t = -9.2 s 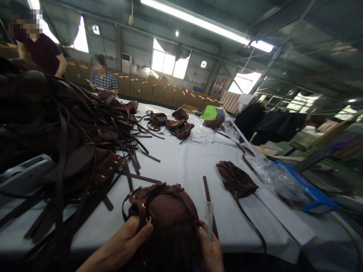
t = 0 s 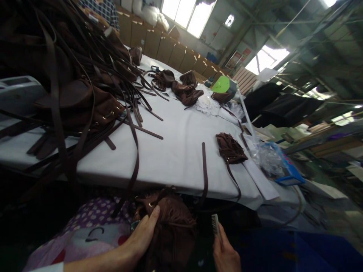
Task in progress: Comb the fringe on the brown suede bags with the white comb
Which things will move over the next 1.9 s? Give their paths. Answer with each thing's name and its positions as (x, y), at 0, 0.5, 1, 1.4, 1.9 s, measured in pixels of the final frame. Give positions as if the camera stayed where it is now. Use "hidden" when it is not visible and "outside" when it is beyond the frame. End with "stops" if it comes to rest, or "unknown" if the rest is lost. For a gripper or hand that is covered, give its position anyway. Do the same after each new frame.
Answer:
brown suede fringed bag: hidden hidden (176, 230) (169, 237) hidden
white comb: hidden (201, 219) (224, 246) (182, 231) (196, 220)

